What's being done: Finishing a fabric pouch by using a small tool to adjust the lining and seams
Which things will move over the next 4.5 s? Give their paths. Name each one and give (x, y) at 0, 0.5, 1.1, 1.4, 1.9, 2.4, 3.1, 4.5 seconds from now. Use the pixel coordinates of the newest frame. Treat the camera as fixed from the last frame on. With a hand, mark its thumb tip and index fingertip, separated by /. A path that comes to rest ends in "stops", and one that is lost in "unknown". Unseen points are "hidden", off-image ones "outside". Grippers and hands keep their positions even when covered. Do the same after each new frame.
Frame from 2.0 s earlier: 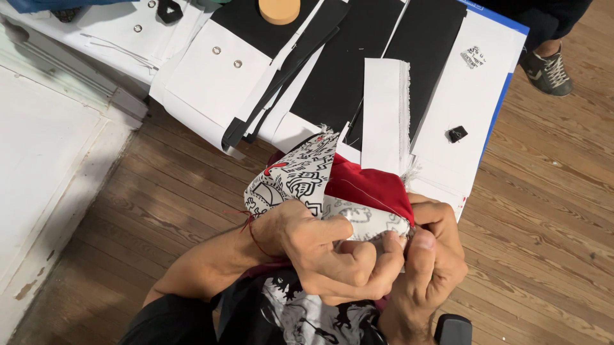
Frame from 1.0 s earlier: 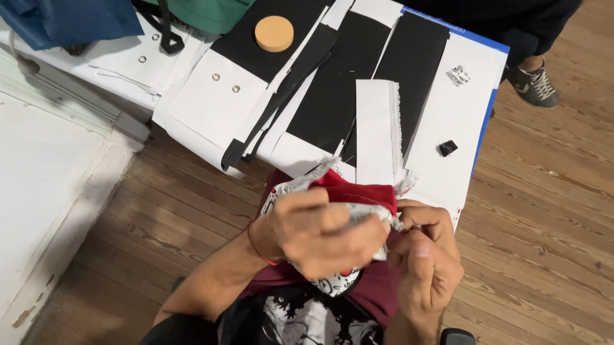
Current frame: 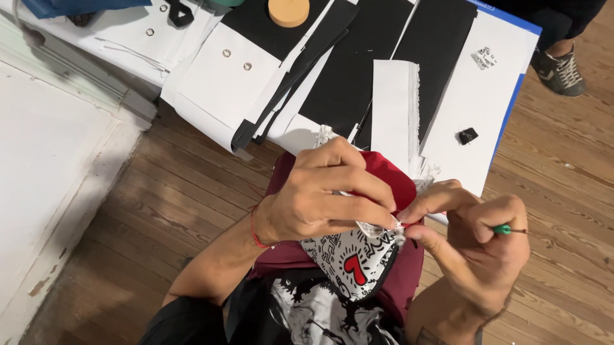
black-and-white patterned pouch with red lining: (360, 240) (364, 245) (375, 249) (384, 252) (396, 258) (406, 261) (396, 266) (391, 274)
green-handled seam ripper: (505, 230) (491, 200) (505, 197) (496, 194) (505, 186) (512, 274) (447, 301) (448, 297)
left hand: (385, 221)/(397, 220) (398, 229)/(399, 215) (411, 227)/(411, 211) (404, 227)/(410, 216) (407, 239)/(407, 221) (401, 242)/(400, 239) (404, 251)/(415, 253) (400, 240)/(417, 258)
right hand: (413, 235)/(469, 238) (419, 217)/(467, 214) (424, 215)/(481, 210) (425, 213)/(474, 210) (420, 216)/(479, 201) (531, 279)/(477, 275) (426, 282)/(444, 314) (430, 286)/(435, 305)

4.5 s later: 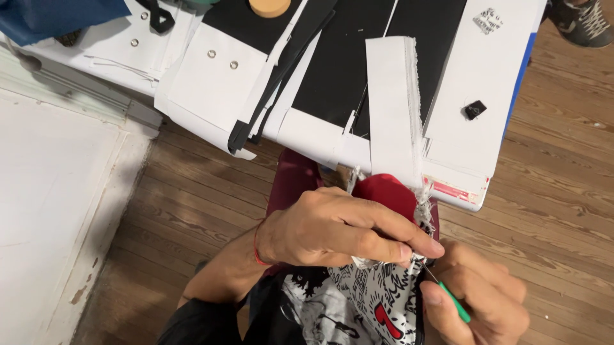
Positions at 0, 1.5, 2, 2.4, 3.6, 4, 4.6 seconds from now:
black-and-white patterned pouch with red lining: (384, 273) (428, 221) (413, 114) (407, 94) (349, 63) (352, 87) (372, 90)
green-handled seam ripper: (448, 293) hidden outside hidden hidden hidden hidden
left hand: (393, 236)/(410, 256) (422, 101)/(417, 106) outside (450, 6)/(428, 15) (343, 14)/(348, 6) (363, 13)/(352, 18) outside/(363, 6)
right hand: (427, 283)/(437, 302) outside outside outside unknown

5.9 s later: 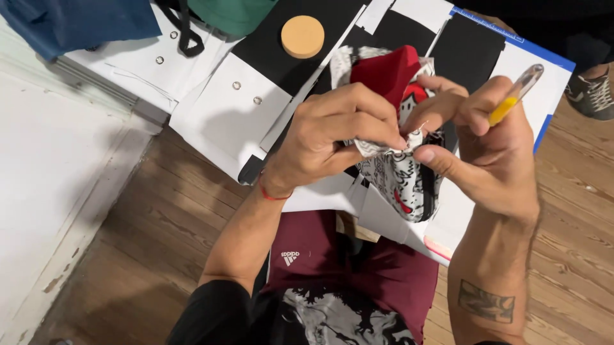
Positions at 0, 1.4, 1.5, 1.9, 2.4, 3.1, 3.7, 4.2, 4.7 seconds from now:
black-and-white patterned pouch with red lining: (395, 144) (397, 168) (396, 170) (398, 173) (403, 173) (396, 170) (398, 180) (395, 224) outside
yellow-handled seam ripper: (508, 102) (498, 115) (505, 114) (523, 116) (547, 124) (481, 166) (512, 160) outside outside
left hand: (397, 143)/(404, 143) (377, 176)/(379, 164) (375, 173)/(375, 162) (370, 173)/(368, 160) (364, 165)/(361, 154) (396, 208)/(372, 169) (398, 205)/(387, 190) (442, 203)/(426, 176) outside
right hand: (419, 152)/(479, 130) (416, 180)/(469, 148) (416, 175)/(475, 148) (428, 170)/(491, 149) (502, 158)/(505, 151) (393, 180)/(441, 177) (408, 192)/(469, 181) (455, 172)/(554, 179) outside

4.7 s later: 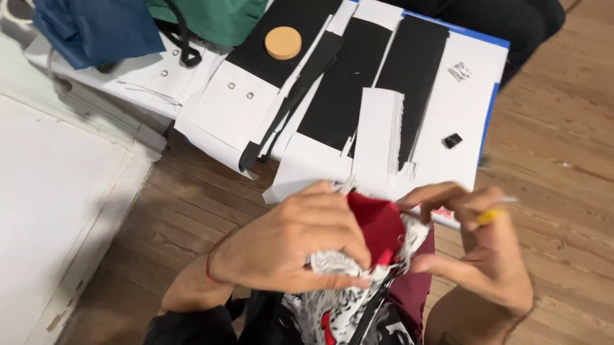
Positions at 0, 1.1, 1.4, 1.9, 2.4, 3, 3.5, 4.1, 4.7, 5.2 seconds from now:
black-and-white patterned pouch with red lining: (369, 268) outside outside outside outside outside outside outside outside outside
yellow-handled seam ripper: (491, 214) outside outside outside outside outside outside outside outside outside
left hand: (365, 288)/(367, 266) outside outside outside outside outside outside outside outside outside
right hand: (417, 263)/(458, 227) outside outside outside outside outside outside outside outside outside

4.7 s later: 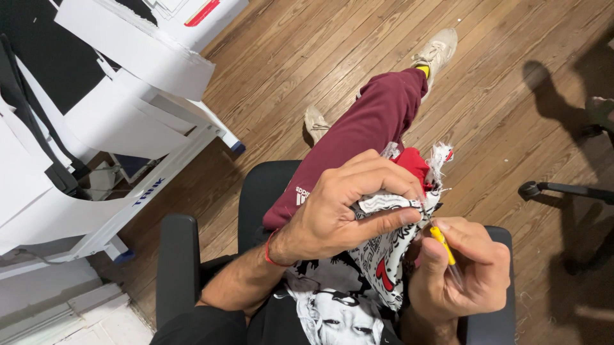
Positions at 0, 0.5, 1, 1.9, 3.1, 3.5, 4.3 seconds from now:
black-and-white patterned pouch with red lining: (395, 235) (395, 235) (390, 240) (389, 253) (378, 268) (385, 267) (389, 262)
yellow-handled seam ripper: (444, 248) (438, 235) (435, 228) (534, 248) (515, 229) (528, 229) (474, 283)
left hand: (418, 220)/(415, 206) (417, 220)/(413, 206) (416, 219)/(411, 204) (405, 230)/(402, 218) (394, 252)/(395, 238) (399, 253)/(397, 240) (382, 247)/(376, 240)
right hand: (433, 239)/(447, 231) (439, 236)/(442, 231) (443, 235)/(440, 232) (529, 263)/(484, 253) (420, 238)/(479, 236) (426, 228)/(492, 232) (465, 281)/(465, 247)

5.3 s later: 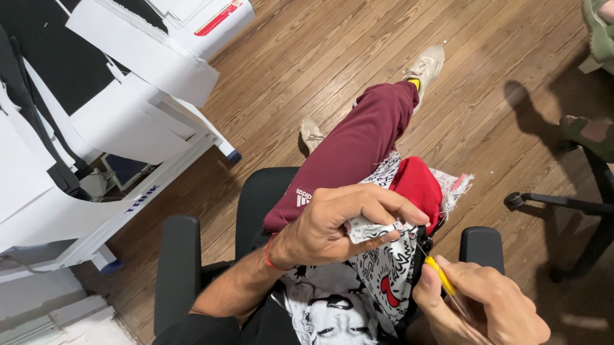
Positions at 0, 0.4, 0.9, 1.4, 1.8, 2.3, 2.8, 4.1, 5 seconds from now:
black-and-white patterned pouch with red lining: (395, 244) (398, 245) (392, 244) (388, 246) (394, 252) (394, 264) (394, 278) (386, 277) (384, 255)
yellow-handled seam ripper: (441, 277) (439, 272) (427, 261) (424, 254) (429, 247) (529, 250) (519, 266) (525, 242) (441, 249)
left hand: (397, 237)/(395, 232) (398, 236)/(393, 232) (388, 226)/(380, 222) (387, 226)/(378, 225) (400, 238)/(394, 233) (403, 266)/(401, 254) (401, 296)/(407, 276) (384, 272)/(403, 263) (367, 254)/(372, 250)
right hand: (424, 262)/(431, 265) (427, 256)/(442, 261) (421, 257)/(440, 257) (425, 258)/(434, 252) (419, 246)/(435, 245) (527, 284)/(480, 255) (422, 291)/(481, 276) (418, 249)/(475, 253) (443, 265)/(421, 258)

